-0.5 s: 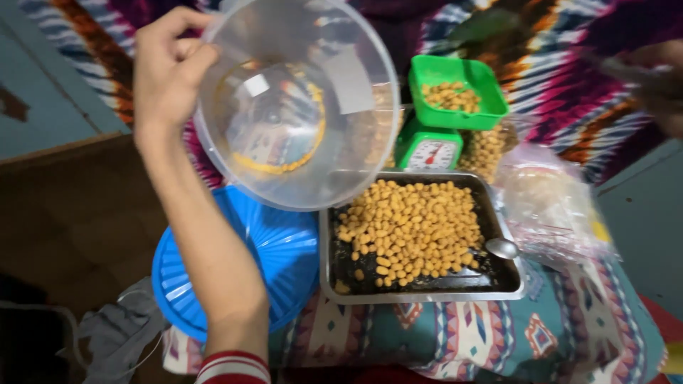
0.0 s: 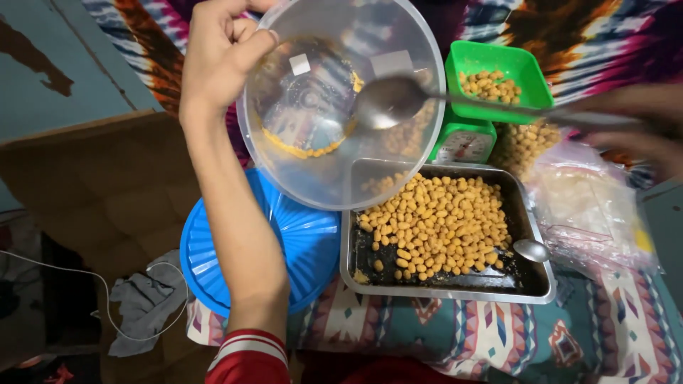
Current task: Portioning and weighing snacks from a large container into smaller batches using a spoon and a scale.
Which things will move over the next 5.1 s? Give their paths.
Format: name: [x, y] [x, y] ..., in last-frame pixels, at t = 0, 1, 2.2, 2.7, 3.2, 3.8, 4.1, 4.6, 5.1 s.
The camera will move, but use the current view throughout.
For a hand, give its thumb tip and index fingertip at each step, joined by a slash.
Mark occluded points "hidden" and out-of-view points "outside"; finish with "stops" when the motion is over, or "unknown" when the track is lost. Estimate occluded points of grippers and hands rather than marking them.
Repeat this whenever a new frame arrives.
clear plastic container: [339, 101] [341, 92] [311, 76] [331, 84] [341, 93] [331, 72] [314, 66] [300, 74] [303, 75]
large metal serving spoon: [470, 105] [344, 160] [570, 43] [539, 45] [374, 110] [358, 119] [375, 96] [583, 59] [596, 55]
left hand: [273, 33]/[283, 20] [273, 27]/[250, 31] [226, 18]/[231, 19] [256, 23]/[265, 5] [275, 28]/[284, 15] [258, 6]/[246, 22] [238, 5]/outside [219, 23]/[216, 44] outside/[180, 5]
right hand: [561, 149]/[541, 117] [394, 190]/[376, 167] outside/[660, 54] [681, 100]/[645, 61] [449, 122]/[390, 110] [448, 121]/[421, 124] [492, 120]/[462, 122] [661, 112]/[643, 98] [653, 131]/[653, 81]

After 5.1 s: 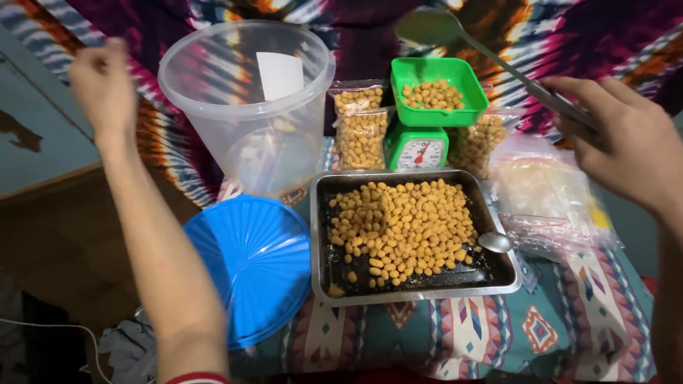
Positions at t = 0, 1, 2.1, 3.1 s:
clear plastic container: [254, 109] [257, 110] [265, 120] [265, 120]
large metal serving spoon: [499, 64] [333, 74] [287, 74] [316, 66]
round blue plastic lid: [235, 270] [235, 270] [143, 213] [225, 53]
left hand: [122, 42]/[125, 61] [170, 85]/[157, 65] [40, 191]/[40, 189] [186, 87]/[138, 50]
right hand: [559, 125]/[550, 82] [391, 106]/[354, 69] [337, 58]/[353, 57] [330, 33]/[339, 13]

